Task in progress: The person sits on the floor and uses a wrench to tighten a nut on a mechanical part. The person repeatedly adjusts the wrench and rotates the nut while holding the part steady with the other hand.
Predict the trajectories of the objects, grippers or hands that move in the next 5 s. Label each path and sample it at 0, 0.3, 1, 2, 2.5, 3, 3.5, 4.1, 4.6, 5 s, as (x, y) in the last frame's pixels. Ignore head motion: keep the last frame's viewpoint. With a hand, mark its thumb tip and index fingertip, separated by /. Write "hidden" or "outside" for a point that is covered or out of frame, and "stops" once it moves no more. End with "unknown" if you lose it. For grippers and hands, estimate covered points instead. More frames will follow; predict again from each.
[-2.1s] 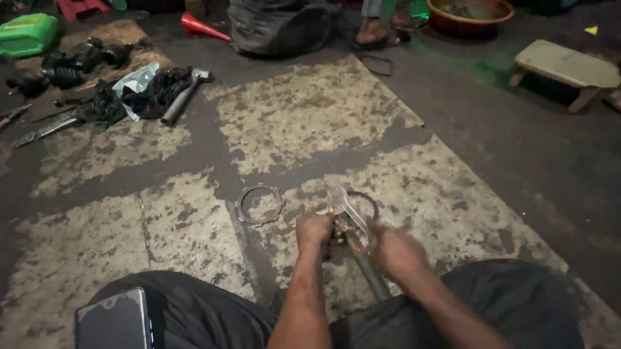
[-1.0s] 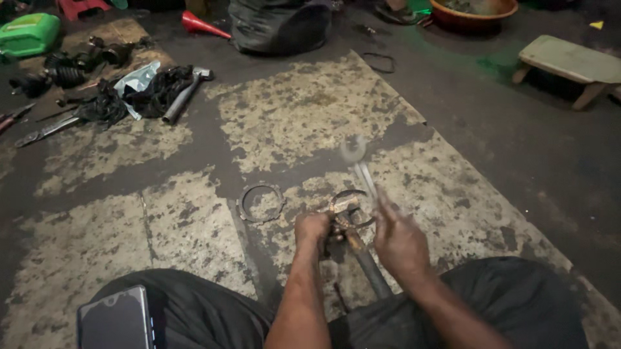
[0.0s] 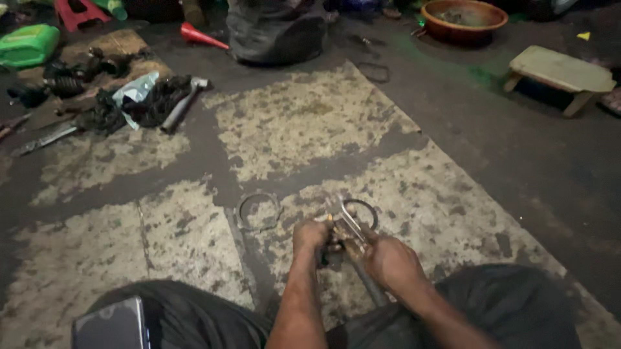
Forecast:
silver open-end wrench: (354, 224) (359, 207) (367, 191) (359, 209) (364, 191) (353, 228) (362, 220) (355, 228) (359, 203) (359, 207)
right hand: (369, 246)/(362, 222) (369, 238)/(364, 208) (375, 232)/(376, 205) (374, 238)/(372, 208) (376, 236)/(374, 207) (370, 245)/(364, 220) (378, 242)/(372, 218) (371, 243)/(365, 219) (374, 233)/(370, 211) (367, 233)/(366, 213)

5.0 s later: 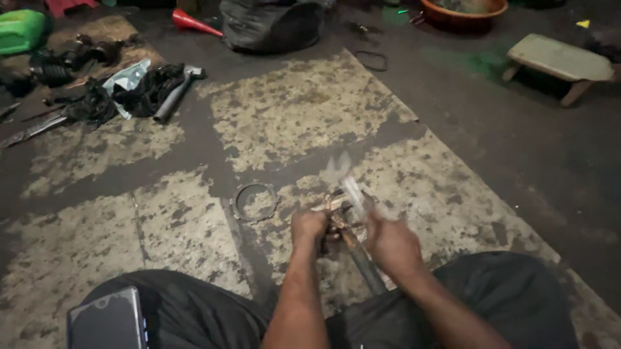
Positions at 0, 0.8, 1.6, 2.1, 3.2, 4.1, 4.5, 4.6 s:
silver open-end wrench: (356, 198) (352, 221) (350, 213) (355, 197) (362, 208) (353, 211) (354, 193) (360, 187)
dark notched metal ring: (350, 207) (353, 206) (351, 207) (349, 205) (349, 217) (347, 221) (347, 215) (347, 214)
left hand: (329, 212)/(330, 221) (331, 215)/(334, 218) (329, 215)/(333, 219) (331, 216)/(336, 222) (323, 211)/(316, 220) stops
right hand: (363, 224)/(363, 205) (369, 237)/(364, 216) (364, 226)/(363, 207) (366, 231)/(359, 204) (371, 228)/(371, 205) stops

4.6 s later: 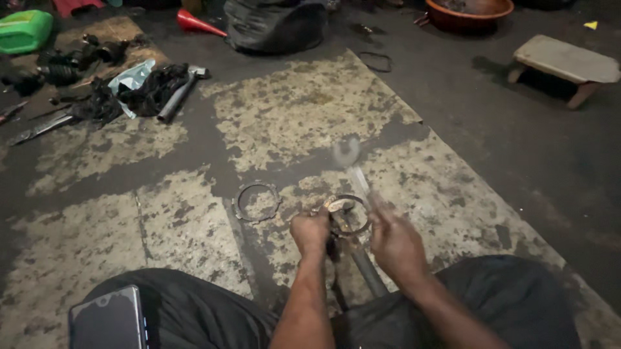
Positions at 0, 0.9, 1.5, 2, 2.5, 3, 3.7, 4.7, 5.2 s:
silver open-end wrench: (363, 187) (356, 205) (355, 216) (359, 188) (357, 203) (353, 211) (355, 217) (392, 209) (388, 201)
left hand: (325, 208)/(317, 217) (326, 206)/(314, 213) (324, 207)/(315, 215) (324, 208)/(317, 215) (323, 208)/(316, 216) (326, 210)/(315, 207) (326, 212)/(315, 219) (324, 217)/(328, 221) (320, 196)/(323, 211)
right hand: (373, 228)/(370, 203) (373, 229)/(369, 211) (375, 237)/(367, 212) (376, 224)/(373, 198) (371, 227)/(367, 202) (369, 229)/(365, 203) (370, 228)/(363, 205) (377, 220)/(385, 220) (375, 220)/(383, 209)

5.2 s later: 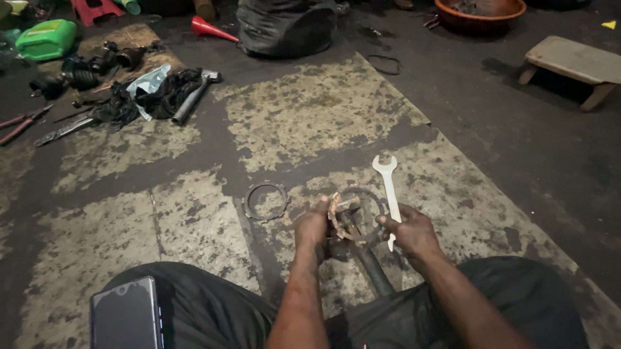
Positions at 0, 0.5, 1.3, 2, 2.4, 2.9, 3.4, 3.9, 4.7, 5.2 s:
silver open-end wrench: (392, 201) (400, 189) (359, 220) (357, 200) (355, 215) (359, 217) (370, 180) (361, 204) (355, 213) (361, 202)
left hand: (325, 196)/(328, 211) (330, 216)/(337, 217) (332, 214)/(335, 217) (332, 216)/(336, 219) (333, 218)/(339, 222) (333, 218)/(334, 221) (331, 215)/(336, 219) (334, 214)/(333, 217) (332, 213)/(337, 220) (332, 213)/(326, 220)
right hand: (379, 220)/(387, 209) (396, 209)/(395, 198) (373, 233)/(370, 227) (363, 229)/(358, 202) (368, 229)/(361, 203) (373, 231)/(368, 206) (381, 217)/(382, 191) (376, 228)/(370, 203) (371, 230)/(365, 213) (378, 229)/(374, 208)

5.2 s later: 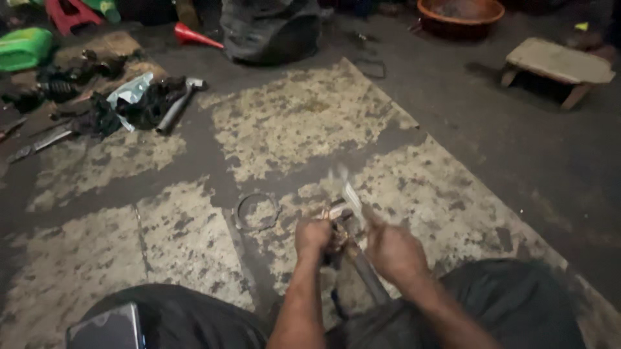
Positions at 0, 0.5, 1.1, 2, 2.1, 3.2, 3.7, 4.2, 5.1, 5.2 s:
silver open-end wrench: (355, 204) (362, 179) (349, 221) (361, 178) (360, 181) (351, 193) (360, 178) (347, 222) (352, 214) (356, 189)
right hand: (373, 230)/(369, 209) (375, 223)/(375, 196) (365, 243)/(359, 215) (367, 223)/(367, 199) (360, 226)/(362, 204) (368, 226)/(362, 193) (367, 222)/(368, 191) (359, 242)/(358, 211) (362, 241)/(362, 211) (367, 224)/(367, 193)

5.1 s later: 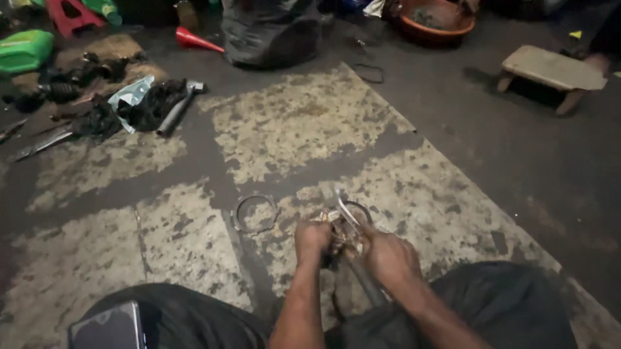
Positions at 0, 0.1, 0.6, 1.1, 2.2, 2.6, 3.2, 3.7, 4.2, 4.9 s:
silver open-end wrench: (350, 218) (354, 193) (349, 220) (350, 198) (402, 216) (393, 236) (394, 194) (361, 218) (357, 204) (355, 216)
dark notched metal ring: (349, 220) (344, 218) (350, 216) (347, 215) (349, 212) (344, 219) (343, 208) (347, 218) (348, 220) (349, 223)
left hand: (325, 225)/(321, 230) (326, 225)/(320, 229) (328, 223)/(329, 229) (323, 216)/(315, 214) (322, 206)/(331, 229) (333, 227)/(324, 229) (324, 215)/(318, 214) (327, 217)/(334, 221) (327, 219)/(324, 224) (327, 222)/(325, 223)
right hand: (360, 246)/(360, 215) (365, 228)/(365, 197) (355, 238)/(356, 206) (359, 230)/(358, 199) (406, 213)/(397, 220) (389, 232)/(383, 235) (395, 211)/(386, 214) (375, 244)/(368, 216) (372, 231)/(368, 208) (371, 234)/(369, 210)

